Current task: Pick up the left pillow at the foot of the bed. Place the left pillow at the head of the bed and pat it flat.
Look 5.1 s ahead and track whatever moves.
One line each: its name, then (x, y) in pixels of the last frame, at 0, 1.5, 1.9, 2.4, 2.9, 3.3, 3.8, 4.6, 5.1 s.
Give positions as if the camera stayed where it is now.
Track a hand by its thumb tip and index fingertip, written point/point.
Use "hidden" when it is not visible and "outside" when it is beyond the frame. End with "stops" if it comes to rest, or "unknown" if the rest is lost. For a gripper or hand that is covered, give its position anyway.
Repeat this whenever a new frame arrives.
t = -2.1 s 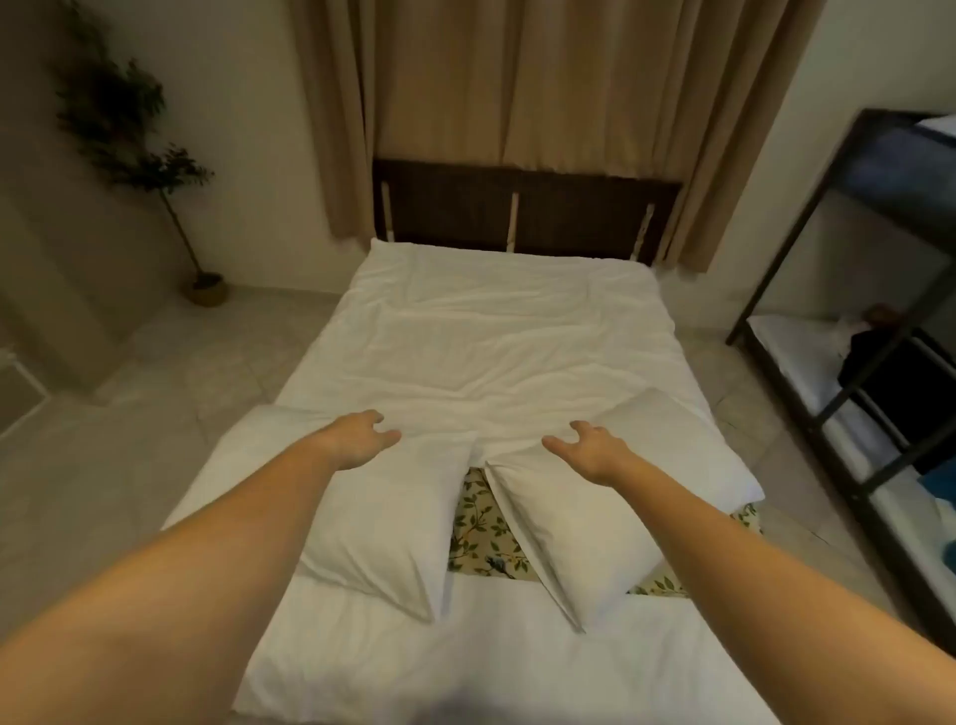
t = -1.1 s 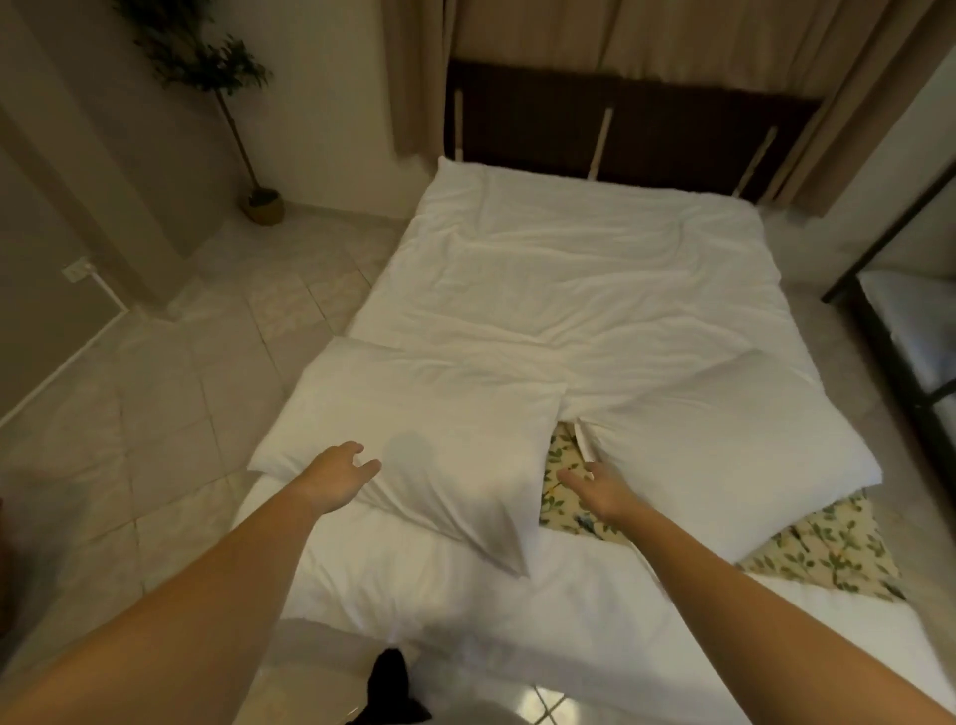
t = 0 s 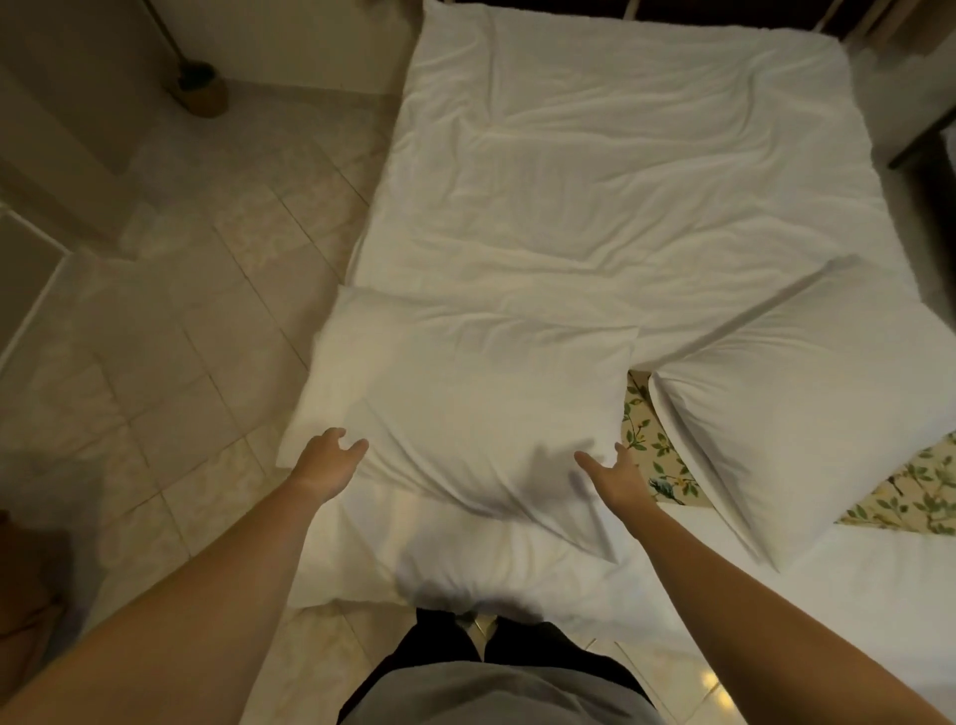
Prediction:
white pillow: (468, 414) (467, 406) (455, 409) (418, 486) (315, 583) (120, 642) outside outside outside
left hand: (365, 439)/(341, 432) (349, 365)/(337, 379) (326, 389)/(324, 404) (238, 542)/(249, 553) outside outside outside outside outside
right hand: (577, 448)/(619, 443) (564, 395)/(595, 408) (583, 400)/(590, 419) (579, 422)/(583, 455) (463, 475)/(473, 501) (269, 518)/(289, 545) (112, 489)/(137, 513) (23, 319)/(40, 343) (44, 253)/(45, 282)

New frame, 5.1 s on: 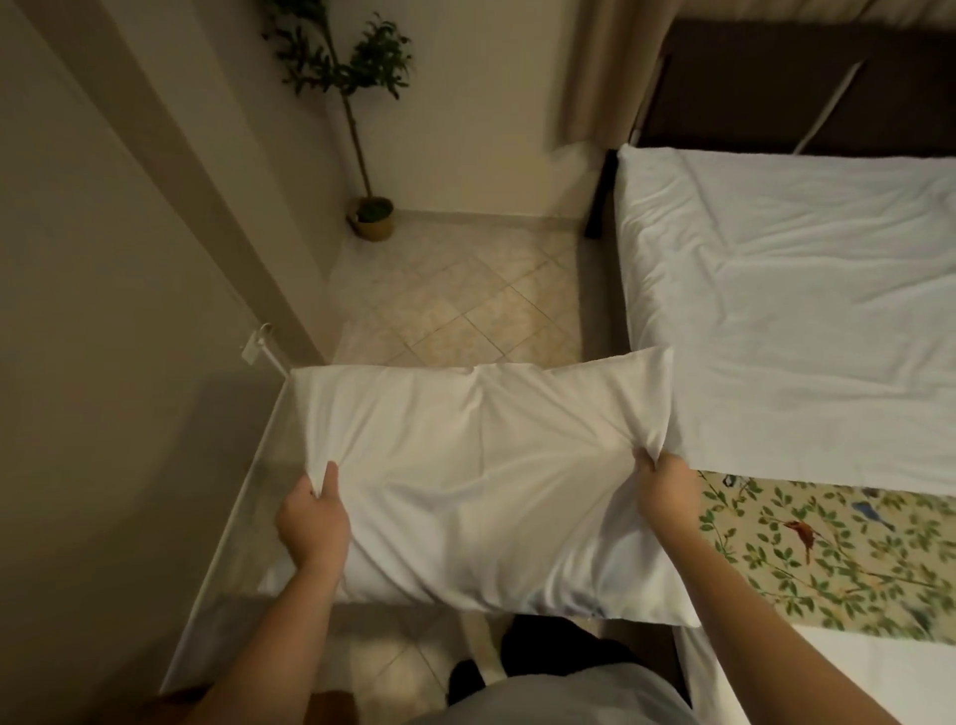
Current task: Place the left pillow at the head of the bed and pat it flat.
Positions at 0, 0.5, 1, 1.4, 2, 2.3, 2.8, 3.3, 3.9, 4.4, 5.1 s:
white pillow: (485, 489) (535, 381) (546, 277) (564, 237) (646, 195) (682, 174) (719, 144) (725, 134) (721, 151) (708, 163) (708, 163)
left hand: (329, 466)/(329, 508) (418, 303)/(413, 331) (459, 196)/(442, 207) (497, 151)/(479, 159) (593, 109)/(580, 115) (631, 91)/(618, 95) (668, 80)/(659, 84) (670, 95)/(665, 110) (667, 118)/(664, 131) (685, 108)/(672, 98) (682, 125)/(676, 114)
right hand: (646, 450)/(647, 480) (671, 347)/(671, 368) (663, 261)/(659, 277) (671, 227)/(663, 243) (756, 181)/(749, 198) (792, 156)/(784, 169) (815, 115)/(809, 129) (813, 90)/(810, 103) (803, 105)/(803, 118) (762, 112)/(776, 111) (785, 127)/(797, 131)

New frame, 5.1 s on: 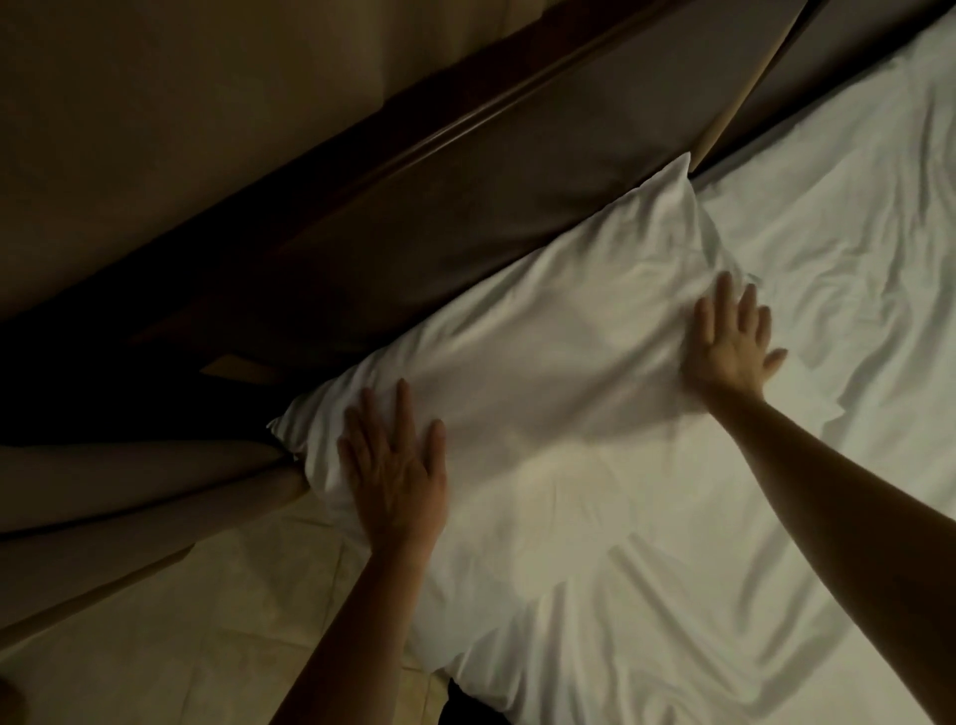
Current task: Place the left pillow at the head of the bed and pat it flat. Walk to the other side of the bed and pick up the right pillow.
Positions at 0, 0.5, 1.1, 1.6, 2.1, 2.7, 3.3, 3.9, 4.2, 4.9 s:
left hand: (435, 431)/(395, 390) (430, 424)/(399, 390) (437, 412)/(401, 371) (400, 413)/(362, 381) (417, 423)/(379, 383) (449, 459)/(411, 415) (549, 698)/(490, 587) outside outside unknown
right hand: (706, 304)/(727, 277) (729, 323)/(744, 304) (711, 301)/(744, 271) (600, 293)/(624, 256) (564, 331)/(589, 285) (550, 398)/(579, 343) (810, 692)/(840, 560) outside unknown

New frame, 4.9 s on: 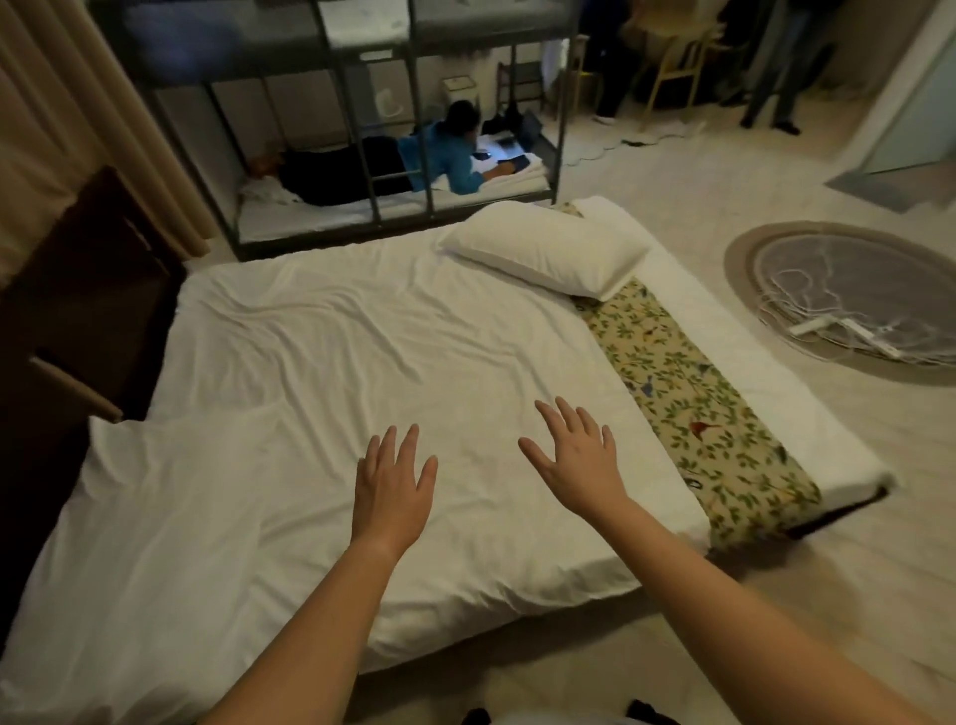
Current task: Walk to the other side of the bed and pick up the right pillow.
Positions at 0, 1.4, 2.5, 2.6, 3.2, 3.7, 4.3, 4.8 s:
left hand: (430, 458)/(411, 427) outside/(947, 372) outside outside outside (938, 178)/(904, 179) (834, 158)/(806, 163) (747, 128)/(726, 131)
right hand: (525, 439)/(541, 403) outside outside outside outside outside (875, 135)/(857, 131) (783, 109)/(770, 105)

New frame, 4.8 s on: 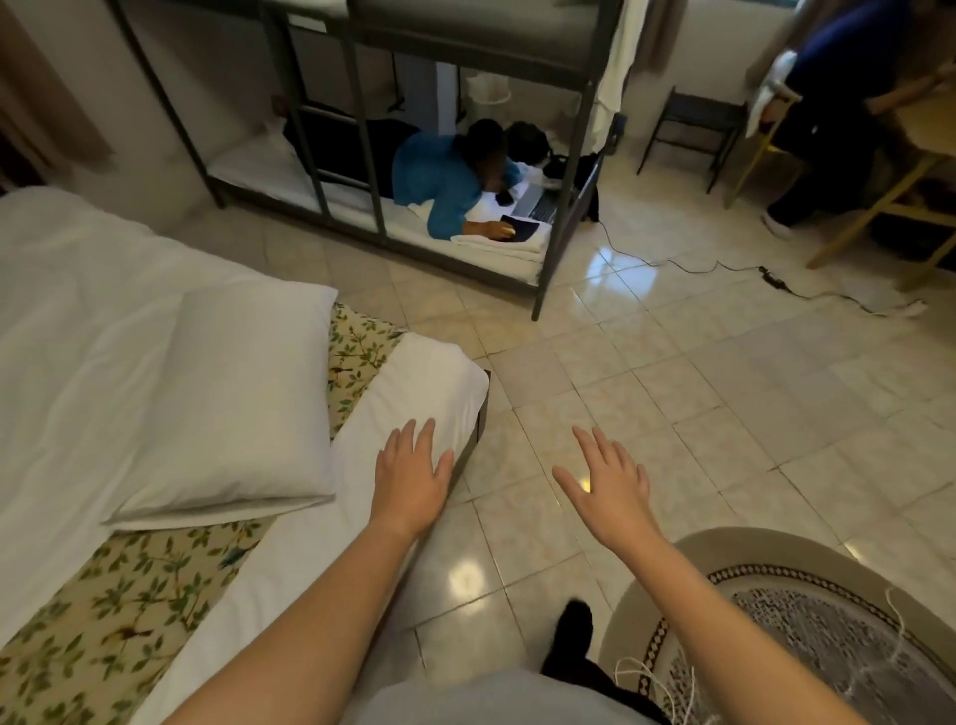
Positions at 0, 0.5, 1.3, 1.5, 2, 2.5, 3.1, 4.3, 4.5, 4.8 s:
left hand: (444, 448)/(428, 420) (448, 339)/(421, 331) (392, 245)/(369, 250) (372, 241)/(350, 247) (358, 223)/(339, 241) (323, 226)/(304, 246) (291, 238)/(279, 263) (214, 402)/(230, 435) (203, 420)/(218, 464) (208, 425)/(233, 456)
right hand: (560, 466)/(579, 427) (537, 313)/(537, 290) (456, 207)/(451, 193) (435, 200)/(427, 189) (389, 174)/(371, 168) (341, 162)/(320, 169) (291, 185)/(266, 192) (215, 293)/(201, 279) (218, 300)/(209, 282) (222, 302)/(211, 287)

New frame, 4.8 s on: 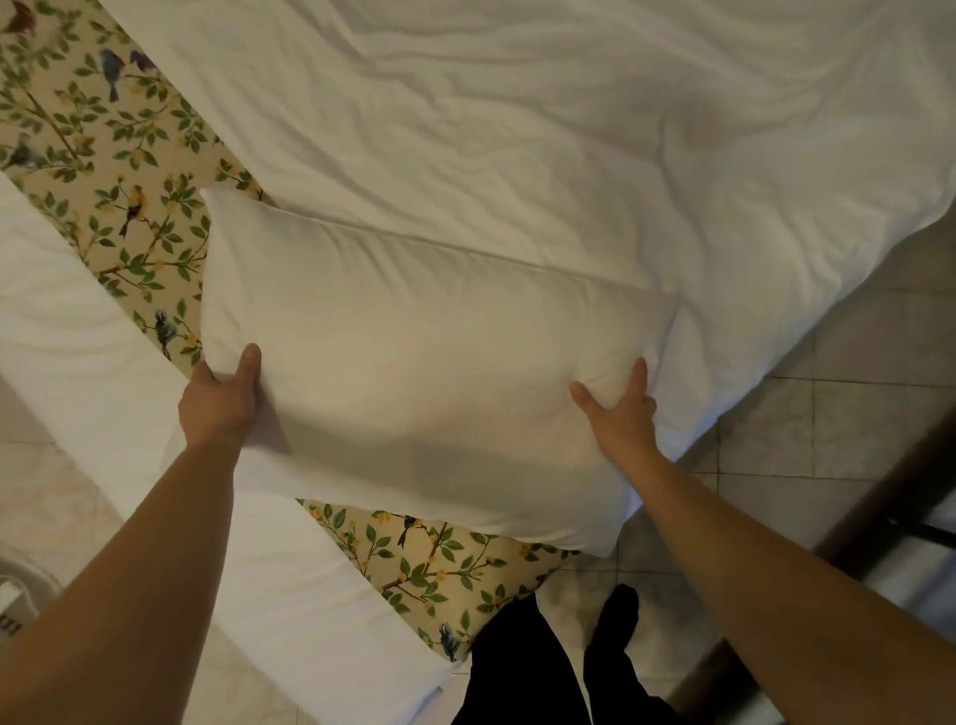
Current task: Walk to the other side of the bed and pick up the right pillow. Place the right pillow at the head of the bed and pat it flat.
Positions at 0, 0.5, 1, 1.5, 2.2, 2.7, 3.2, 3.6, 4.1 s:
white pillow: (426, 374) (430, 388) (618, 392) (904, 384) outside outside outside outside outside
left hand: (252, 346)/(220, 366) (219, 374)/(239, 416) (467, 367)/(469, 422) (934, 313)/(882, 381) outside outside outside outside outside
right hand: (573, 383)/(643, 362) (639, 421)/(653, 354) (954, 439)/outside outside outside outside outside outside outside

